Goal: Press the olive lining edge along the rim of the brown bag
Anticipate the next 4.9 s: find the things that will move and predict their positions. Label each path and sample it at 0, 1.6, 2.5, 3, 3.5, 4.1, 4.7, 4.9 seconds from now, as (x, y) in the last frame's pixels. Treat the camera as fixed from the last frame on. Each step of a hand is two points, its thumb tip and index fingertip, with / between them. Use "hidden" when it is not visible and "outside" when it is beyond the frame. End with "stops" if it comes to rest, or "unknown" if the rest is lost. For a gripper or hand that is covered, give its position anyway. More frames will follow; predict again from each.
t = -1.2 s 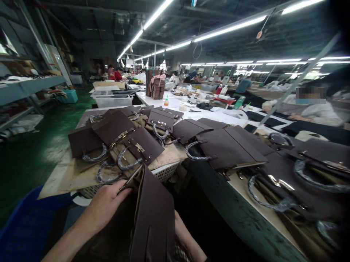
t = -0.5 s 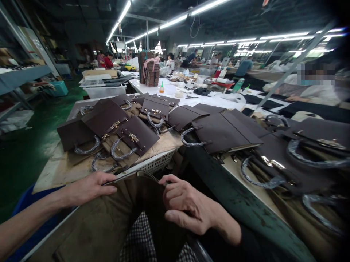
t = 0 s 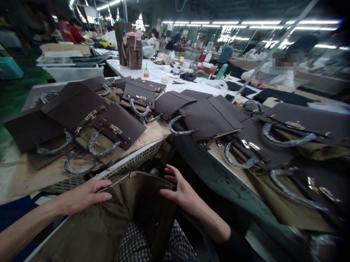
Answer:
brown leather handbag with olive lining: (131, 215) (125, 216) (113, 221) (117, 217) (120, 217) (115, 218) (121, 215) (124, 211)
right hand: (162, 192)/(163, 170) (129, 186)/(125, 179) (121, 182)/(125, 183) (121, 178)/(125, 177) (120, 177)/(123, 176) (121, 177)/(125, 176) stops

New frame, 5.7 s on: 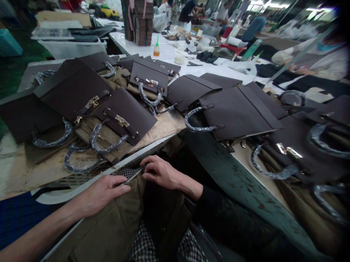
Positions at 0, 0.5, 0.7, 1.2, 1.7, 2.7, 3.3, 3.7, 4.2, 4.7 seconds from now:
brown leather handbag with olive lining: (139, 217) (139, 216) (137, 216) (139, 215) (140, 212) (133, 255) (135, 234) (138, 230) (144, 227) (146, 226)
left hand: (131, 186)/(125, 195) (132, 186)/(129, 195) (130, 186)/(128, 194) (139, 176)/(129, 185) (137, 175)/(128, 180) (116, 223)/(124, 217) (130, 213)/(143, 198) (150, 205)/(157, 191) (156, 209)/(147, 211) (156, 201)/(146, 201)
right hand: (143, 177)/(146, 177) (140, 174)/(142, 173) (138, 174)/(141, 173) (139, 173)/(142, 173) (141, 173)/(146, 167) (195, 238)/(176, 208) (186, 219)/(170, 199) (182, 220)/(169, 199) (186, 210)/(170, 198) (184, 204)/(172, 195)

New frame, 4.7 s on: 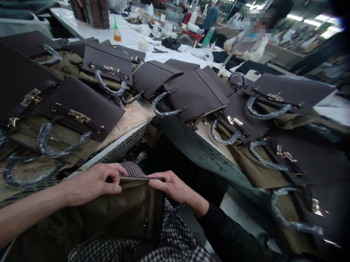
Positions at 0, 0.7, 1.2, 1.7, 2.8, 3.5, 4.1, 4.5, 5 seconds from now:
brown leather handbag with olive lining: (112, 215) (105, 216) (104, 218) (99, 219) (96, 227) (92, 230) (97, 221) (90, 230) (89, 232)
left hand: (123, 188)/(113, 191) (119, 181)/(109, 187) (119, 181)/(104, 182) (95, 197)/(100, 181) (88, 192)/(94, 196) (77, 202)/(74, 209) (66, 197)/(72, 194) (65, 197)/(74, 196) (69, 191)/(58, 205)
right hand: (150, 183)/(141, 178) (149, 178)/(145, 184) (151, 180)/(143, 181) (114, 192)/(122, 191) (91, 199)/(97, 195) (133, 186)/(148, 190) (136, 176)/(135, 178) (79, 189)/(81, 184) (77, 190)/(85, 192)

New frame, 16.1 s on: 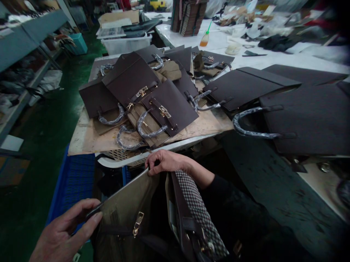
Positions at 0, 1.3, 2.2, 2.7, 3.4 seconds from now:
brown leather handbag with gold clasp: (156, 218) (146, 230) (139, 231) (140, 229) (137, 233)
left hand: (99, 213)/(97, 205) (108, 218)/(103, 216) (91, 223)/(91, 220) (96, 213)/(95, 214) (94, 218)/(87, 229)
right hand: (150, 176)/(153, 174) (143, 181)/(146, 179) (140, 199)/(146, 198) (142, 204)/(147, 202) (137, 207)/(143, 207)

